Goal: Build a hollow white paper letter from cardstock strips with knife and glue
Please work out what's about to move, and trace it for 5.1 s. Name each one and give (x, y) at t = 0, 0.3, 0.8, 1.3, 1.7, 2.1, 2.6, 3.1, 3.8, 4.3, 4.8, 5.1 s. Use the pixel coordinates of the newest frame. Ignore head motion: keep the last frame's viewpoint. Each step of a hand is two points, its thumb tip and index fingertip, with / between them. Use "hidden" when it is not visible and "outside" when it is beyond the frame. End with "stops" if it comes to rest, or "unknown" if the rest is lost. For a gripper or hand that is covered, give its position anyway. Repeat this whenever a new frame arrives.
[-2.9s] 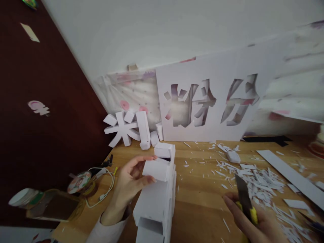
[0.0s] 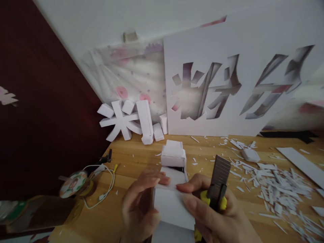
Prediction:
small white cardstock rectangle: (173, 206) (172, 203) (168, 197) (166, 195) (169, 197) (172, 200) (171, 200) (169, 197) (171, 204) (175, 209) (172, 210) (174, 205)
yellow utility knife: (215, 196) (213, 196) (207, 194) (203, 190) (210, 191) (219, 196) (219, 198) (214, 196) (215, 199) (220, 202) (224, 204) (220, 199)
left hand: (158, 213)/(159, 181) (155, 204)/(157, 178) (159, 199)/(159, 179) (155, 191)/(157, 175) (155, 198)/(158, 172) (157, 201)/(159, 174) (157, 194)/(159, 176) (152, 191)/(156, 173) (157, 199)/(158, 179) (165, 218)/(150, 152) (159, 219)/(159, 174) (162, 204)/(178, 206)
right hand: (185, 192)/(181, 191) (181, 190)/(177, 191) (178, 184)/(181, 189) (174, 186)/(178, 186) (179, 192)/(179, 186) (182, 195)/(180, 187) (178, 198)/(178, 187) (177, 195)/(176, 186) (182, 195)/(182, 200) unknown

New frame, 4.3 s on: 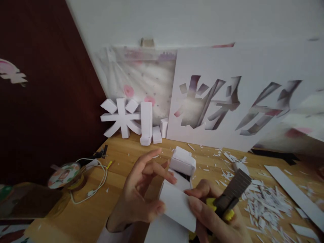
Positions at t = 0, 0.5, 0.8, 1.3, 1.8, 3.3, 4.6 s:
small white cardstock rectangle: (178, 205) (173, 206) (175, 203) (175, 197) (171, 197) (180, 203) (184, 205)
yellow utility knife: (217, 203) (221, 206) (217, 201) (220, 206) (228, 238) (224, 228) (224, 228)
left hand: (167, 213)/(158, 150) (162, 213)/(167, 170) (165, 200)/(179, 203) (162, 195)/(169, 207) (156, 191)/(179, 203) (174, 215)/(178, 186) (174, 201)/(171, 174)

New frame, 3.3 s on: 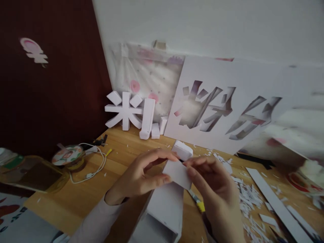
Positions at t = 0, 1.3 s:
left hand: (173, 181)/(178, 161) (173, 172)/(172, 154)

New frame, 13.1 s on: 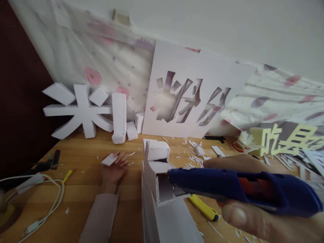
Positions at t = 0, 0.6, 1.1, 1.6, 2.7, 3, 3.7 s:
blue hot glue gun: (243, 188) (247, 187) (252, 189) (256, 187) (259, 188) (263, 190) (267, 192)
right hand: (218, 205)/(202, 179) (214, 203)/(211, 186) (219, 201)/(213, 175) (217, 198)/(216, 177) (226, 199)/(225, 189) (229, 198)/(221, 182) (234, 197)/(222, 170)

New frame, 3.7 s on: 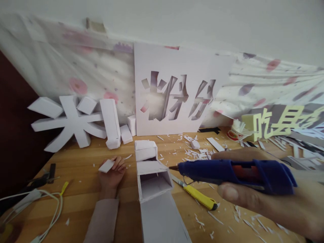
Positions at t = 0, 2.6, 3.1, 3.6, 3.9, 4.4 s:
small white cardstock rectangle: (106, 166) hidden hidden (144, 199) (157, 185) (156, 181)
blue hot glue gun: (235, 174) outside (310, 215) (310, 215) hidden hidden
right hand: (208, 183)/(200, 160) (244, 197)/(245, 201) unknown

